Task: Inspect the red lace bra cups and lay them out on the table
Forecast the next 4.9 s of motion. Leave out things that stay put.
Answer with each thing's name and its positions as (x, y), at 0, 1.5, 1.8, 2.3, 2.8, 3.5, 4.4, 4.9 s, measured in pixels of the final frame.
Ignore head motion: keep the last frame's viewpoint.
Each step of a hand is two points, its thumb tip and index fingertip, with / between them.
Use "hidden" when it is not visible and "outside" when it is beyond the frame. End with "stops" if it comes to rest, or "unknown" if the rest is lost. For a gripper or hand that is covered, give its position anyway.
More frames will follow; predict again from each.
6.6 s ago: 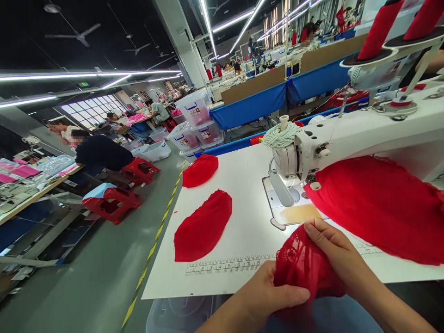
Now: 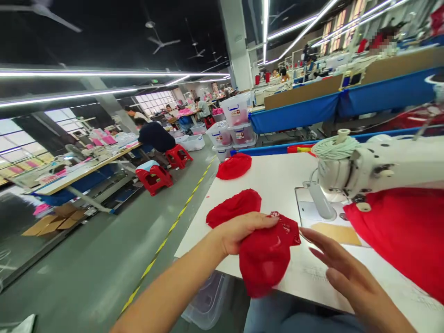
red lace bra cup: (267, 252) (342, 301) (329, 270) (321, 251) (319, 251) (331, 274) (320, 269) (327, 276)

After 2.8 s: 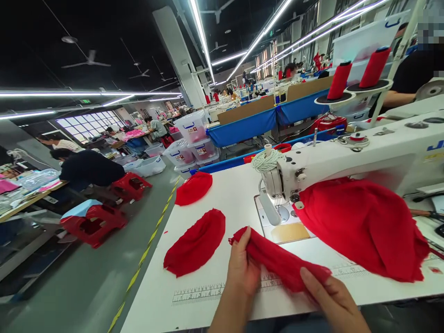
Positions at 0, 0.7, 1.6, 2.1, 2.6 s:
red lace bra cup: (279, 260) (289, 283) (282, 279) (287, 286) (279, 261)
left hand: (252, 226)/(251, 232) (280, 266)/(282, 266) (272, 229)/(264, 254) (301, 285)/(294, 286) (258, 232)/(268, 235)
right hand: (302, 261)/(296, 276) (311, 254)/(307, 273) (298, 240)/(292, 249) (299, 235)/(302, 238) (318, 268)/(316, 272)

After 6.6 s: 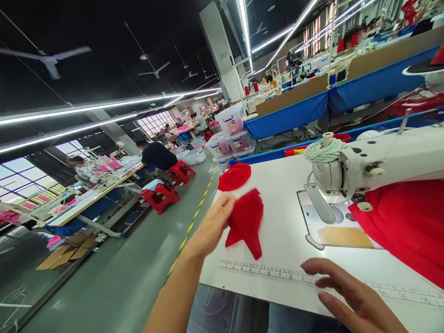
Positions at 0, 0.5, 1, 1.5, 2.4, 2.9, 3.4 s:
red lace bra cup: (246, 218) (332, 302) (350, 297) (366, 306) (349, 283) (354, 288) (330, 260)
left hand: (238, 201)/(236, 212) (340, 296)/(323, 256) (351, 301)/(351, 292) outside (311, 229)/(310, 238) (294, 220)/(292, 226) (284, 218)/(284, 219)

